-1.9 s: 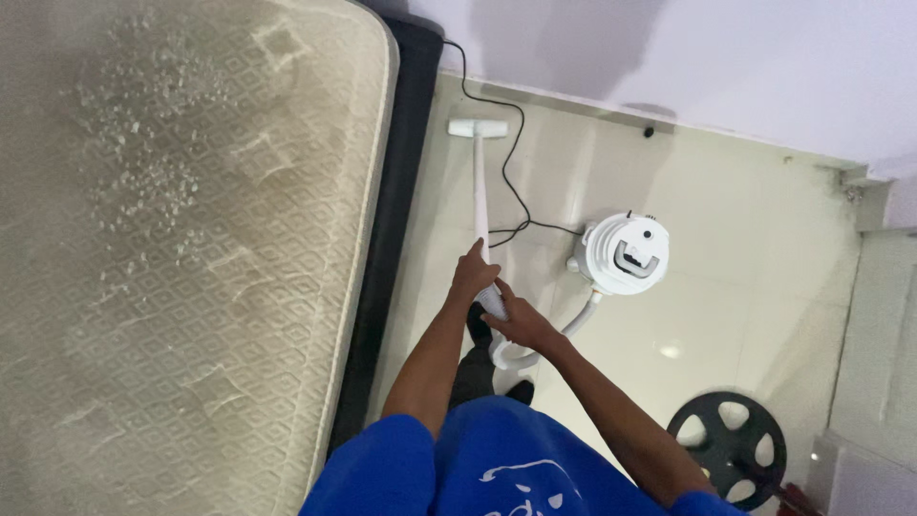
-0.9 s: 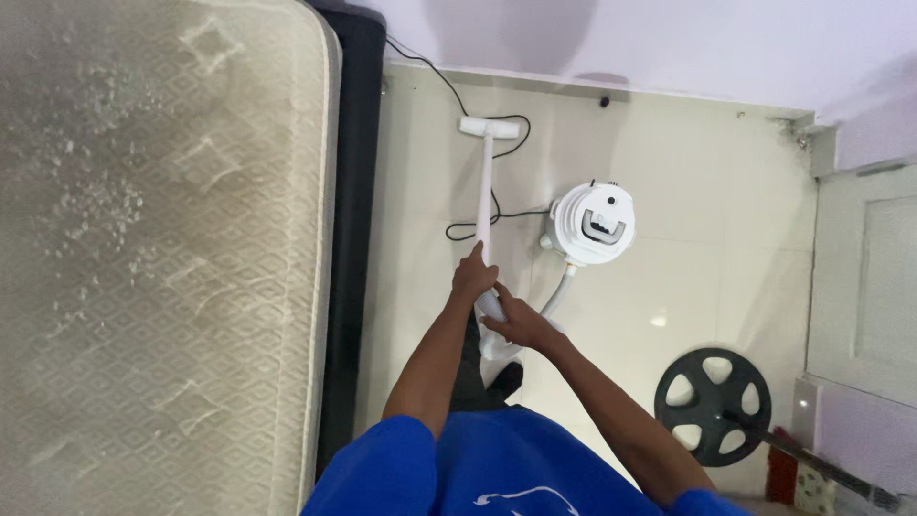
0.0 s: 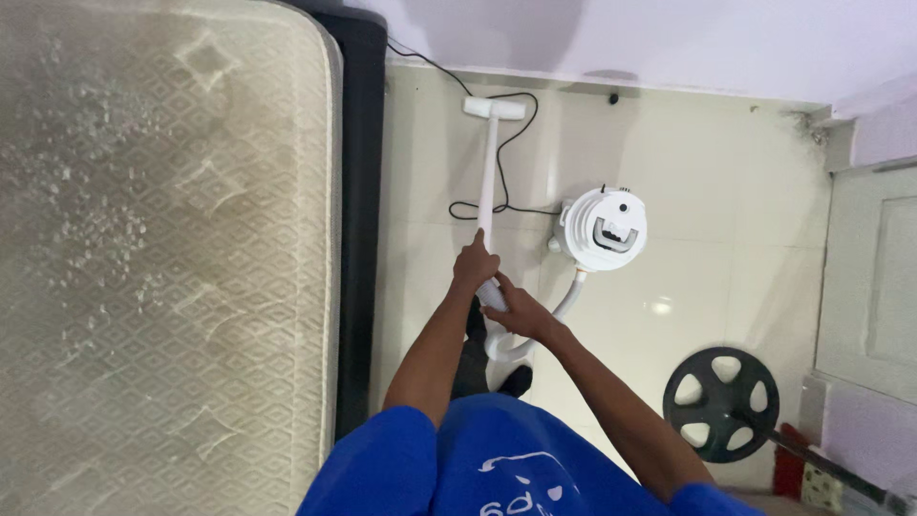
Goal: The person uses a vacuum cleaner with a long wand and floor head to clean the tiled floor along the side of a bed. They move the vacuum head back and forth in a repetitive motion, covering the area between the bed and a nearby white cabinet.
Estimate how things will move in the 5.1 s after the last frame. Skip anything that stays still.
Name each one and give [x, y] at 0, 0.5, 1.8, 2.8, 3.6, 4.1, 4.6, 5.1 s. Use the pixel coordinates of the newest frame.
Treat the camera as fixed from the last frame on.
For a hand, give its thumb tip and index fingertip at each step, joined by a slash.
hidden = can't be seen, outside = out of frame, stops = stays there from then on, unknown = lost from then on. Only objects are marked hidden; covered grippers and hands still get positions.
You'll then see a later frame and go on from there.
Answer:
white vacuum wand with floor head: [486, 201] [490, 259] [477, 221] [484, 265] [474, 254] [456, 225] [450, 267] [458, 293]
left hand: [493, 259]/[477, 228] [501, 303]/[482, 273] [488, 267]/[470, 246] [510, 297]/[484, 280] [506, 280]/[478, 266] [492, 257]/[463, 241] [484, 285]/[455, 271] [494, 301]/[475, 303]
right hand: [484, 311]/[494, 269] [500, 368]/[508, 322] [500, 326]/[501, 291] [547, 368]/[530, 325] [538, 350]/[521, 308] [527, 330]/[506, 283] [524, 365]/[496, 320] [537, 388]/[513, 341]

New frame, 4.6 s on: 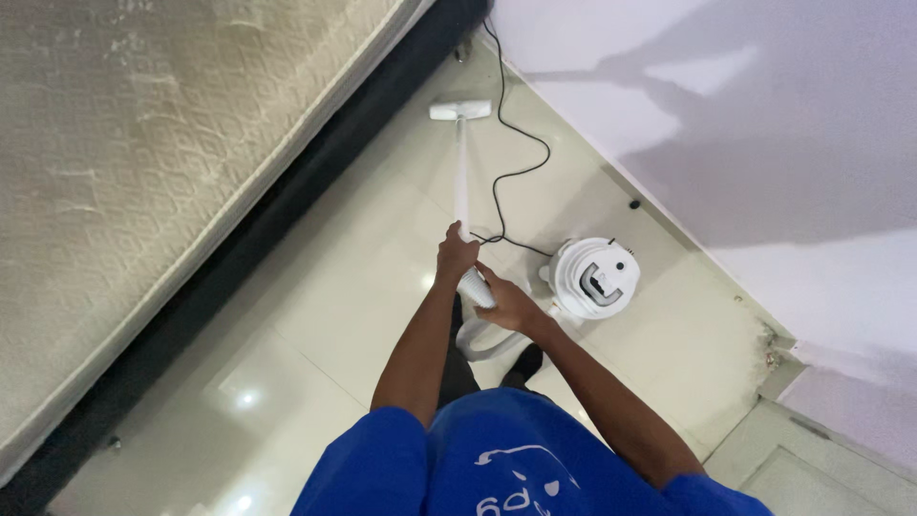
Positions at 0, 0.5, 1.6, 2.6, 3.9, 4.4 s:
white vacuum wand with floor head: [461, 201] [451, 231] [444, 228] [466, 336] [360, 253] [340, 229]
left hand: [473, 243]/[455, 221] [470, 268]/[450, 266] [443, 290]/[428, 280] [451, 442]/[433, 407] [409, 426]/[380, 407] [439, 380]/[423, 370]
right hand: [476, 311]/[476, 259] [475, 337]/[478, 287] [475, 305]/[474, 278] [477, 322]/[471, 316] [379, 377]/[367, 343] [356, 277]/[356, 274]

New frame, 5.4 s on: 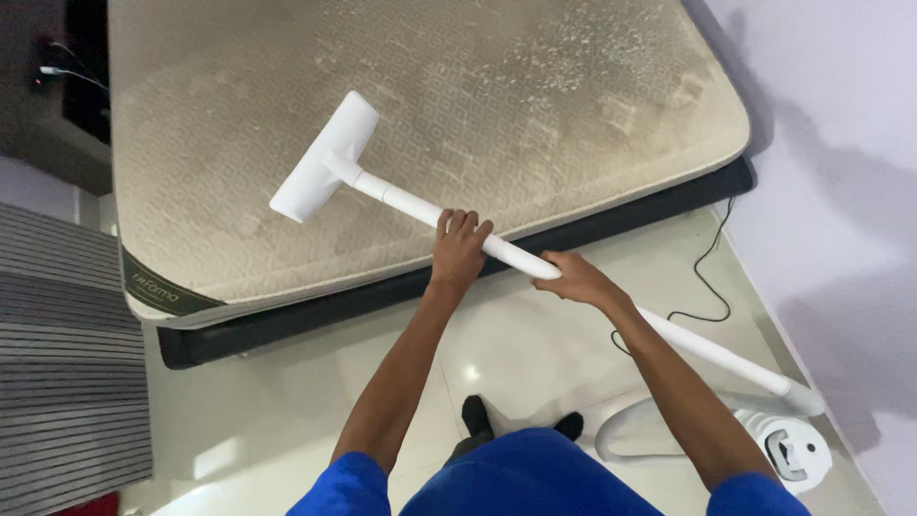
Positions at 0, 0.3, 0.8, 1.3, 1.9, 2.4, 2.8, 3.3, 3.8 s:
white vacuum wand with floor head: [537, 267] [537, 266] [561, 264] [599, 275] [683, 354] [752, 430] [779, 443] [775, 419] [748, 416]
left hand: [478, 247]/[488, 227] [496, 246]/[508, 233] [512, 254]/[518, 242] [555, 249]/[566, 242] [640, 299]/[653, 297] [714, 399]/[732, 385] [750, 409]/[769, 402] [758, 391]/[773, 387] [734, 388]/[748, 385]
right hand: [533, 284]/[538, 276] [520, 281]/[531, 283] [552, 278]/[559, 276] [582, 284]/[590, 282] [669, 356]/[679, 357] [754, 422]/[750, 430] [784, 442]/[812, 441] [759, 427]/[787, 428] [748, 419]/[770, 414]

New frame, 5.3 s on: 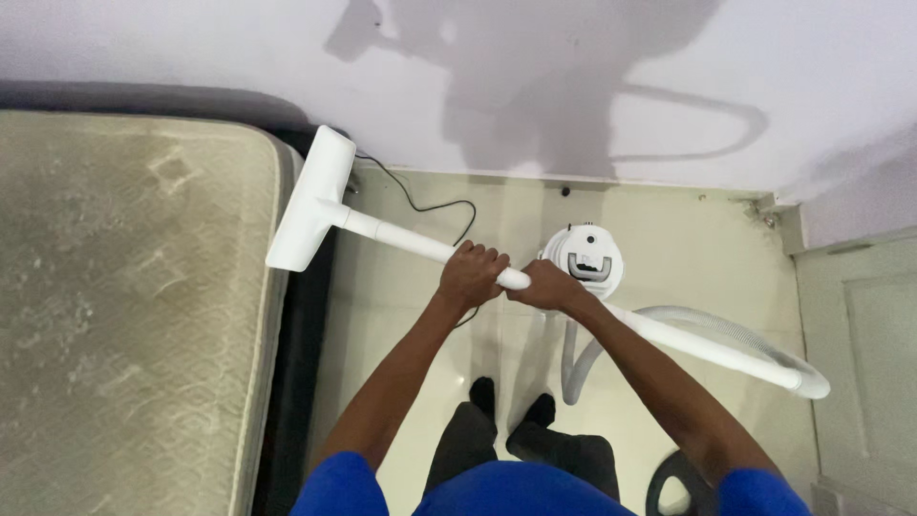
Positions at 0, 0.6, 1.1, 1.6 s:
white vacuum wand with floor head: [545, 290] [524, 290] [522, 287] [486, 349]
left hand: [498, 278]/[499, 268] [465, 301]/[460, 296] [470, 318]/[460, 316] [408, 375]/[399, 354]
right hand: [507, 295]/[519, 291] [489, 301]/[496, 291] [491, 307]/[495, 295] [474, 368]/[495, 354]

